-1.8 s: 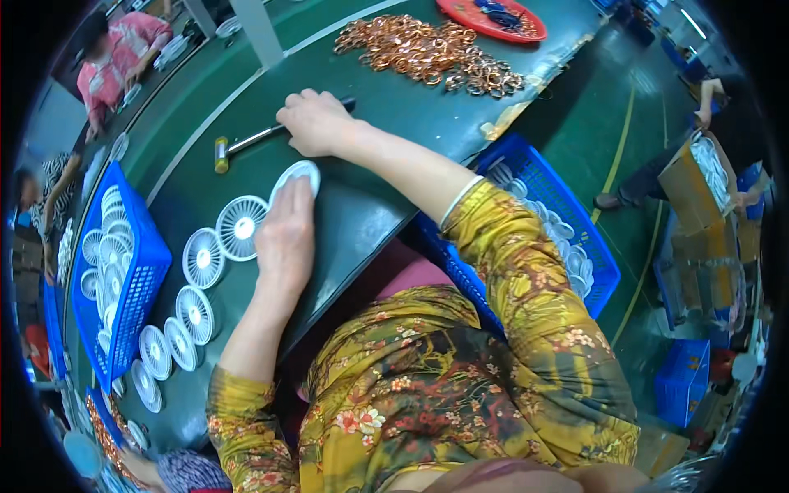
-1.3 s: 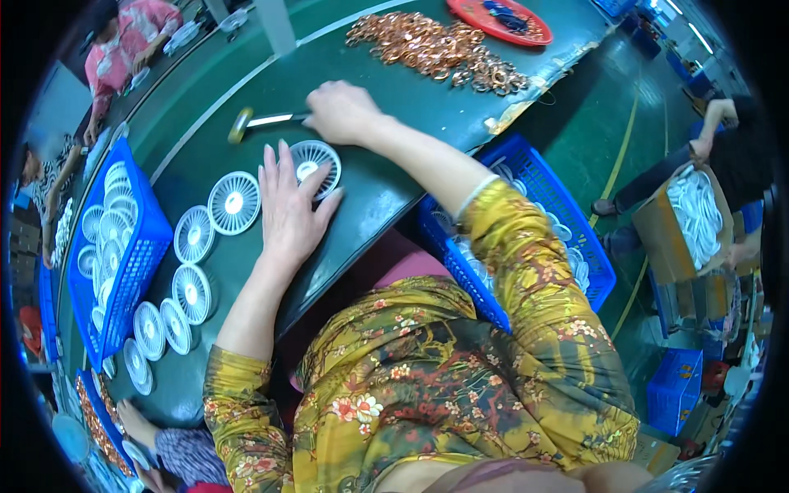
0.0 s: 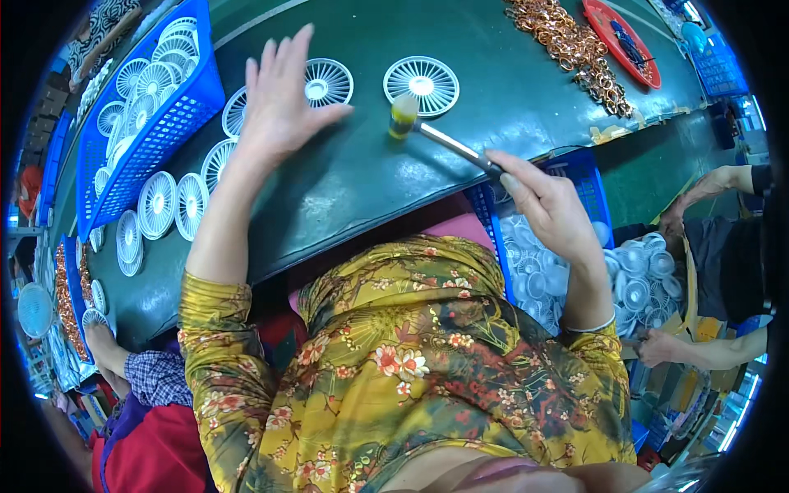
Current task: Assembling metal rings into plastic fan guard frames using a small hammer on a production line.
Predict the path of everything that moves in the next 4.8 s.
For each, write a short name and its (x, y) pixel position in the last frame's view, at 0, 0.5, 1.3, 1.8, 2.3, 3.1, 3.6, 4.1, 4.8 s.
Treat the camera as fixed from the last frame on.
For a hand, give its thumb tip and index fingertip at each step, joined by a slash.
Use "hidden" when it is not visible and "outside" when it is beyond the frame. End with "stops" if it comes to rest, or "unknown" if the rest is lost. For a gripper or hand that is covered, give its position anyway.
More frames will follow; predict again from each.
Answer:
small yellow-headed hammer: (459, 148) (438, 100) (417, 113) (392, 107) (378, 136) (329, 124) (336, 175) (318, 144) (384, 89)
round white plastic fan guard: (420, 86) (420, 86) (420, 86) (420, 86) (420, 86) (420, 86) (420, 86) (420, 86) (438, 35)
round white plastic fan guard: (318, 88) (366, 95) (375, 68) (375, 68) (375, 68) (375, 68) (375, 68) (375, 68) (402, 47)
round white plastic fan guard: (239, 112) (239, 112) (271, 106) (318, 122) (314, 87) (314, 87) (314, 87) (314, 87) (348, 63)
round white plastic fan guard: (222, 165) (222, 165) (222, 165) (222, 165) (216, 181) (286, 162) (295, 134) (295, 134) (285, 90)
round white plastic fan guard: (191, 206) (191, 206) (191, 206) (191, 206) (191, 206) (191, 206) (201, 214) (260, 190) (308, 122)
left hand: (345, 104)/(312, 30) (383, 121)/(336, 42) (298, 124)/(285, 91) (354, 144)/(294, 65) (244, 197)/(206, 124) (326, 190)/(235, 114) (250, 218)/(225, 212) (310, 199)/(212, 158) (340, 157)/(308, 91)
right hand: (508, 178)/(496, 154) (497, 143)/(486, 113) (464, 142)/(454, 121) (459, 140)/(441, 112) (437, 160)/(422, 137) (394, 160)/(372, 137) (392, 179)/(381, 161) (381, 155)/(368, 134) (432, 104)/(449, 90)

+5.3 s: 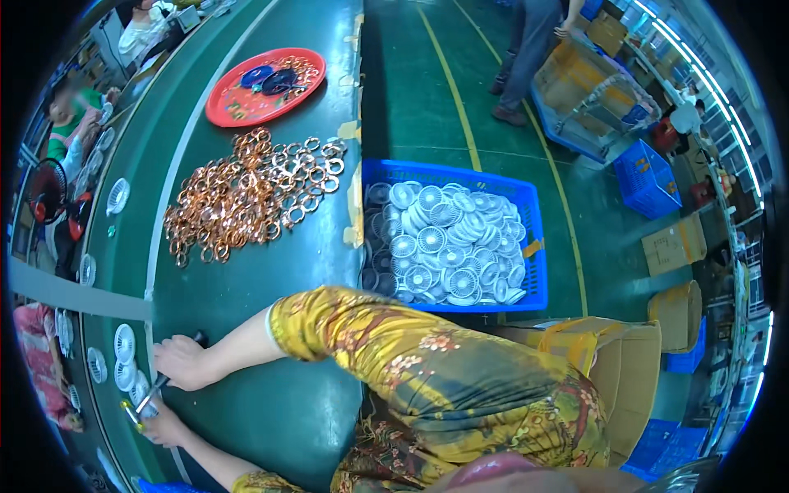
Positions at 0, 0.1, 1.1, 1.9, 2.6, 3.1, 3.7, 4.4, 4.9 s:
small yellow-headed hammer: (158, 387) (188, 376) (186, 354) (193, 363) (224, 372) (271, 387) (286, 392) (266, 365) (263, 380)
round white plastic fan guard: (145, 407) (147, 402) (163, 447) (163, 447) hidden hidden hidden hidden hidden
round white plastic fan guard: outside outside outside outside (260, 425) (260, 418) (241, 379) stops
round white plastic fan guard: hidden hidden hidden hidden hidden hidden outside outside (292, 434)
left hand: (152, 392)/(139, 416) (147, 390)/(137, 412) outside outside (287, 409)/(226, 421) (290, 417)/(232, 429) outside outside (320, 422)/(260, 434)
right hand: (176, 384)/(171, 367) (206, 373)/(201, 356) (200, 345)/(194, 325) (206, 357)/(199, 341) (274, 373)/(248, 367) (304, 369)/(278, 366) (307, 381)/(291, 378) (290, 357)/(276, 350) (304, 369)/(282, 365)

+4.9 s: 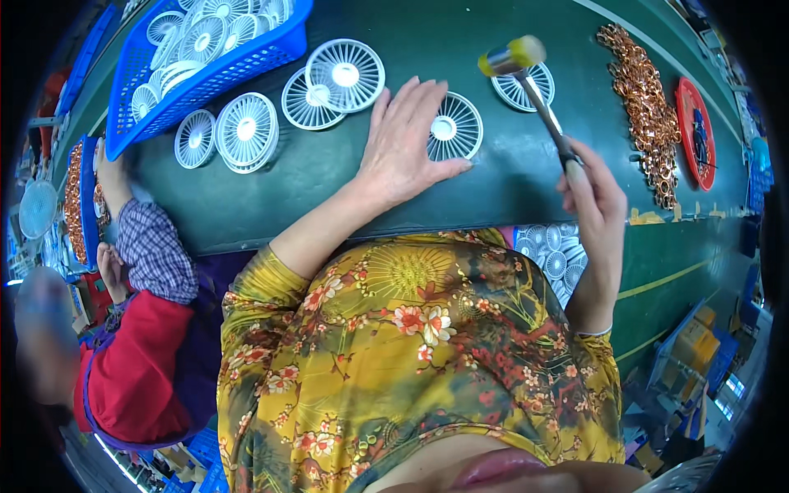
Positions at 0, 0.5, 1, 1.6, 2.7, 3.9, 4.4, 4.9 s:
small yellow-headed hammer: (545, 113) (538, 135) (455, 194) (552, 116) (496, 123) (455, 142) (475, 141) (428, 133)
round white plastic fan guard: (446, 128) (443, 126) (491, 42) stops
round white plastic fan guard: (345, 75) (345, 75) (361, 41) (463, 125) (468, 98) stops
round white plastic fan guard: (313, 99) (313, 99) (313, 99) (313, 99) (383, 119) outside stops
round white plastic fan guard: (247, 128) (247, 128) (247, 128) (247, 128) (247, 128) (242, 130) (376, 129) (421, 45)
left hand: (460, 164)/(442, 85) (454, 159)/(424, 72) (368, 68)/(351, 23) (454, 162)/(460, 114) (400, 148)/(365, 69) (287, 146)/(270, 153) (403, 162)/(366, 107) (373, 157)/(312, 100)
right hand: (572, 168)/(565, 141) (549, 195)/(552, 157) (491, 215)/(481, 188) (577, 183)/(579, 150) (531, 177)/(529, 145) (494, 169)/(491, 150) (505, 184)/(496, 155) (473, 164)/(464, 136)

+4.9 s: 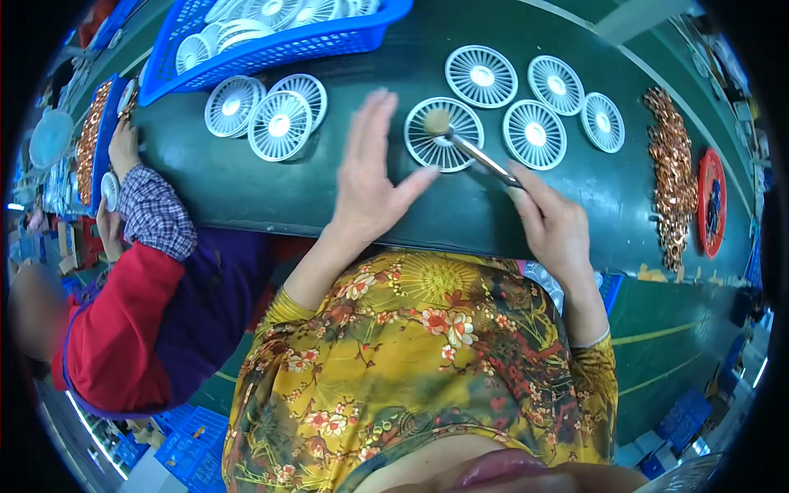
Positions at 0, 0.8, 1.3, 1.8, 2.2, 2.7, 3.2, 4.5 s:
small yellow-headed hammer: (481, 158) (484, 170) (480, 148) (474, 148) (452, 151) (450, 158) (469, 162) (520, 138)
round white plastic fan guard: (279, 124) (414, 147) (413, 141) (424, 54) stops
round white plastic fan guard: (301, 99) (301, 99) (301, 99) (339, 129) (373, 142) (388, 142) (415, 127) (475, 107)
round white plastic fan guard: (232, 106) (232, 106) (232, 106) (232, 106) (232, 106) (232, 106) (262, 110) (392, 146)
left hand: (423, 168)/(380, 97) (432, 183)/(392, 104) (415, 176)/(361, 101) (368, 154)/(320, 85) (403, 178)/(342, 89) (333, 134)/(281, 92) (322, 126)/(304, 100) (411, 177)/(396, 152)
right hand: (516, 197)/(513, 168) (520, 214)/(515, 185) (514, 187)/(512, 160) (518, 186)/(512, 160) (497, 188)/(490, 158) (486, 191)/(480, 163) (509, 190)/(503, 171) (550, 182)/(549, 166)

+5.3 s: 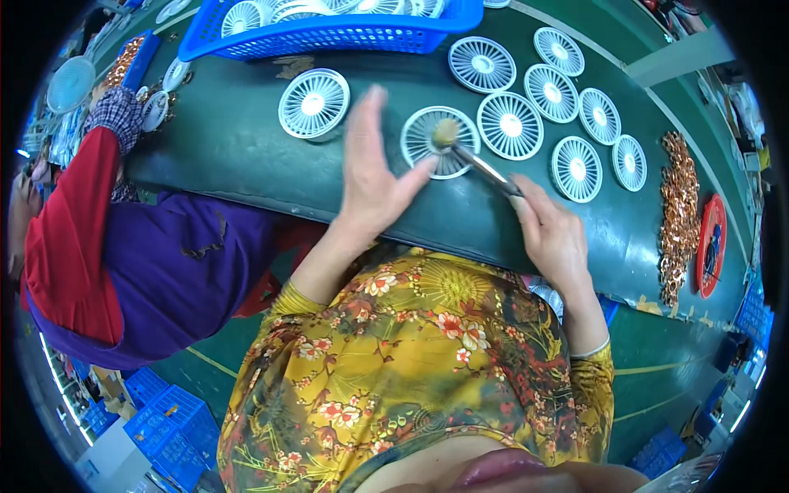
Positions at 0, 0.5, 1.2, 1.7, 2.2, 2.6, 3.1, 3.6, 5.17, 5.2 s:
small yellow-headed hammer: (486, 169) (506, 153) (486, 157) (431, 193) (425, 163) (403, 153) (594, 206) (581, 65) (618, 143) (618, 143)
round white plastic fan guard: (629, 161) (629, 161) (629, 161) (629, 161) (629, 161) (629, 161) (629, 161) (617, 29) hidden hidden
round white plastic fan guard: (599, 116) (599, 116) (599, 116) (599, 116) (599, 116) (599, 116) (599, 116) (581, 11) hidden hidden
round white plastic fan guard: (576, 169) (576, 169) (576, 169) (576, 169) (576, 169) (576, 169) (594, 187) (616, 45) hidden hidden
round white plastic fan guard: (551, 92) (551, 92) (551, 92) (551, 92) (551, 92) (551, 92) (551, 92) (558, 8) hidden hidden
round white plastic fan guard: (509, 124) (509, 124) (509, 124) (509, 124) (509, 124) (509, 124) (509, 124) (582, 51) hidden hidden
round white plastic fan guard: (440, 142) (463, 125) (512, 87) (512, 87) (512, 87) (512, 87) (512, 87) hidden hidden hidden
round white plastic fan guard: (313, 102) (362, 128) (403, 152) (444, 80) (444, 80) (444, 80) (444, 80) (469, 6) hidden hidden
round white plastic fan guard: hidden (315, 98) (315, 98) (323, 97) (373, 142) (373, 140) (405, 113) (508, 51) hidden hidden
left hand: (425, 160)/(366, 89) (390, 155)/(316, 94) (421, 185)/(373, 110) (352, 115)/(302, 68) (396, 173)/(341, 102) (392, 168)/(336, 101) (429, 169)/(404, 76) (529, 99)/(508, 26) outside outside
right hand: (518, 201)/(518, 179) (535, 186)/(534, 172) (509, 206)/(509, 175) (476, 212)/(476, 189) (476, 192)/(475, 164) (446, 176)/(451, 164) (586, 224)/(609, 224) (573, 83)/(590, 81) (641, 150)/(646, 160) (654, 158)/(659, 168)

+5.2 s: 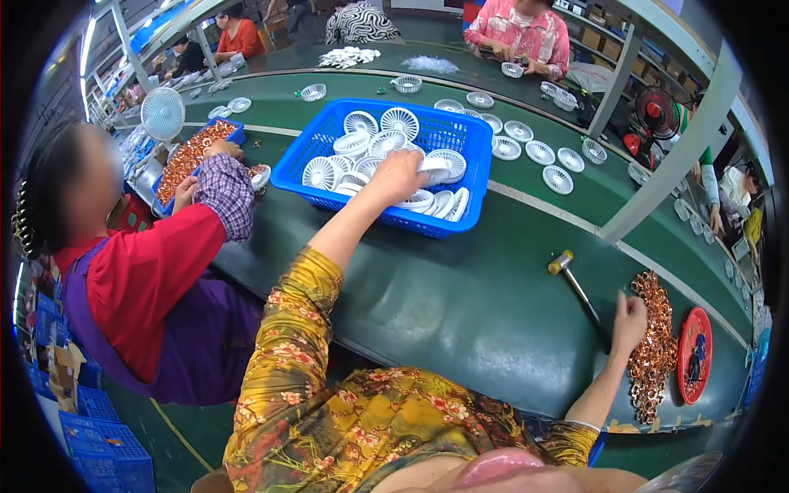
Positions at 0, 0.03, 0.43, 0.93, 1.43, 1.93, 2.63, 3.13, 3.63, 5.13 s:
round white plastic fan guard: (432, 169) (429, 164) (431, 221) (408, 277) (420, 288) (508, 320) (511, 336) (502, 317) (495, 312) (495, 312)
round white plastic fan guard: hidden hidden hidden hidden (407, 269) (407, 269) (407, 269) (407, 269) (407, 269) (492, 344)
copper-colored metal ring: hidden hidden hidden hidden (609, 309) (521, 332) (501, 338) hidden hidden hidden
left hand: (424, 176)/(417, 164) (425, 168)/(414, 160) (406, 211)/(409, 204) (423, 293)/(398, 246) (418, 295)/(408, 270) (491, 304)/(494, 294) (492, 330)/(501, 306) (484, 326)/(499, 302) (435, 286)/(420, 242) (497, 338)/(500, 321)
right hand: (613, 299)/(618, 306) (625, 302)/(631, 308) (631, 321)/(635, 321) (634, 317)/(638, 322) (604, 318)/(609, 313) (515, 342)/(525, 339) (496, 347)/(508, 330) (593, 324)/(600, 320) (618, 328)/(621, 330) (493, 352)/(499, 335)

